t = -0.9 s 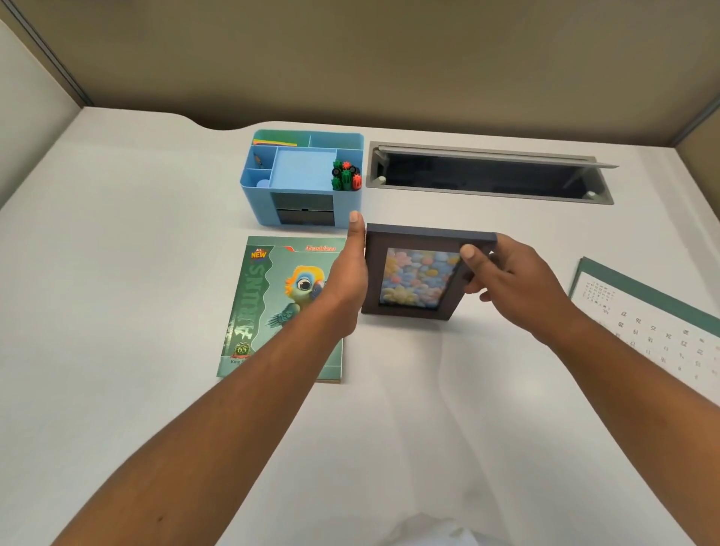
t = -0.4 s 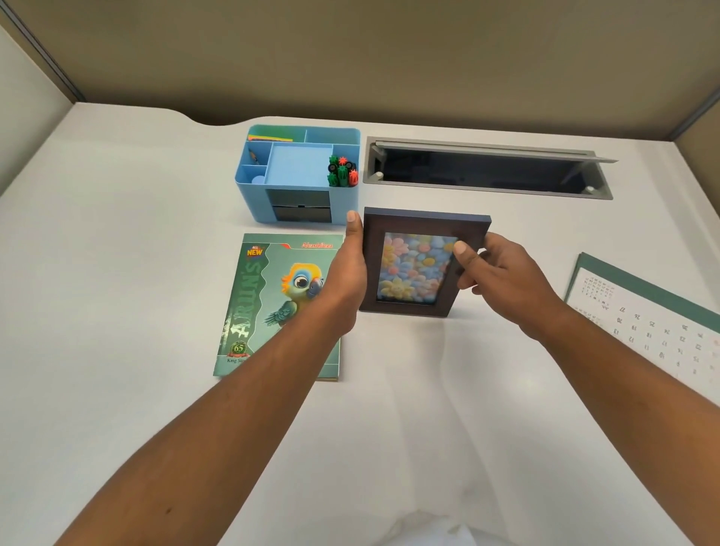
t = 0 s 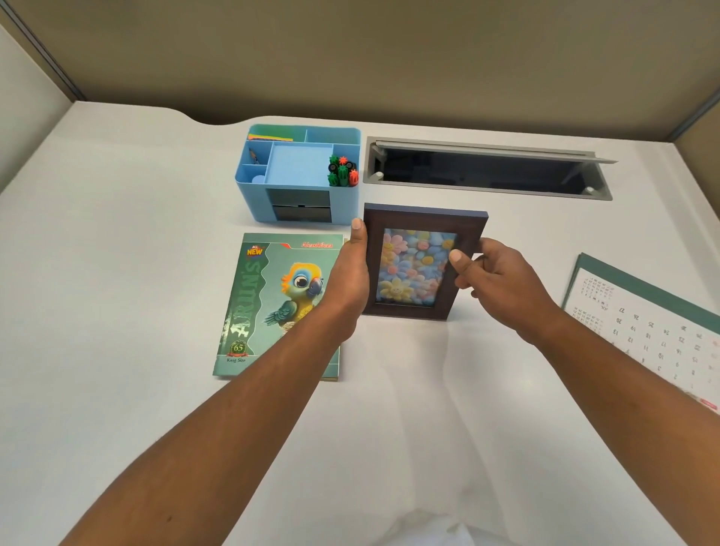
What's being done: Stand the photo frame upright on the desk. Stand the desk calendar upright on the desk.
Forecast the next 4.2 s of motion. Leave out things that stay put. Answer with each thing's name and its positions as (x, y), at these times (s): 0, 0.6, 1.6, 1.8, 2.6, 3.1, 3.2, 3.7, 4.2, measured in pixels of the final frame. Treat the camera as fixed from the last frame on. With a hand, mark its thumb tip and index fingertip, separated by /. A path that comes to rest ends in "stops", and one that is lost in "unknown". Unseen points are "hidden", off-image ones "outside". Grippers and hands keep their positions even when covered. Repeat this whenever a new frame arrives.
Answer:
green spiral-bound desk calendar: (652, 329) (652, 329) outside (689, 413) (692, 428) (702, 434) (696, 437) outside outside
left hand: (360, 220)/(389, 236) (415, 414)/(403, 367) (438, 424)/(414, 384) (479, 423)/(453, 378) (499, 406)/(483, 363) (510, 404)/(496, 364) (511, 397)/(493, 364) (496, 382)/(493, 373) (505, 350)/(503, 326)
right hand: (452, 250)/(453, 247) (459, 399)/(484, 362) (579, 419)/(613, 388) (554, 462)/(567, 427) (606, 419)/(608, 407) (670, 464)/(668, 493) (670, 463)/(658, 485) (685, 431)/(674, 431) outside/(713, 395)

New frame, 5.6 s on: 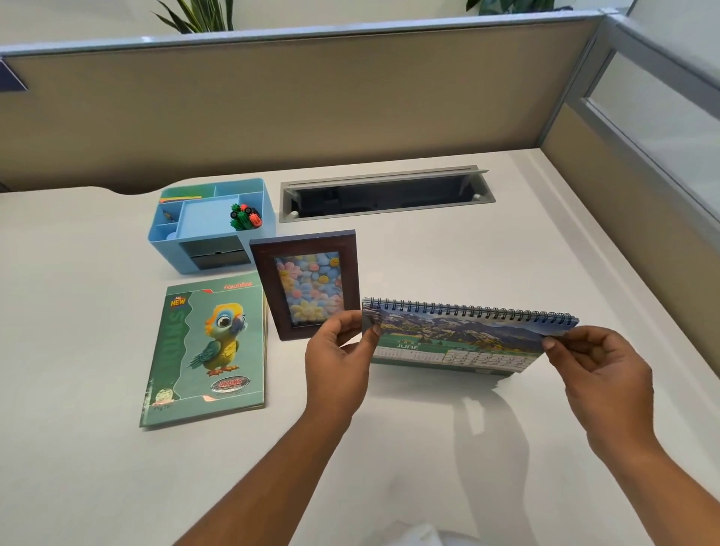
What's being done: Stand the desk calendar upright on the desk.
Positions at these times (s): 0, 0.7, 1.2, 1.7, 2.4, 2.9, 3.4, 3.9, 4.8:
green spiral-bound desk calendar: (461, 338) (457, 328) (431, 349) (434, 350) (470, 341) (479, 271) (472, 250) (461, 245) (461, 247)
left hand: (379, 325)/(371, 313) (392, 319)/(387, 306) (414, 355)/(411, 341) (381, 348)/(358, 342) (403, 329)/(392, 343) (398, 270)/(398, 254) (403, 255)/(400, 227) (397, 250)/(395, 226) (422, 277)/(400, 247)
right hand: (549, 340)/(566, 337) (529, 334)/(533, 322) (495, 372)/(503, 348) (493, 371)/(502, 364) (528, 344)/(535, 342) (531, 295)/(542, 280) (517, 265)/(522, 261) (505, 265)/(506, 265) (510, 291)/(526, 277)

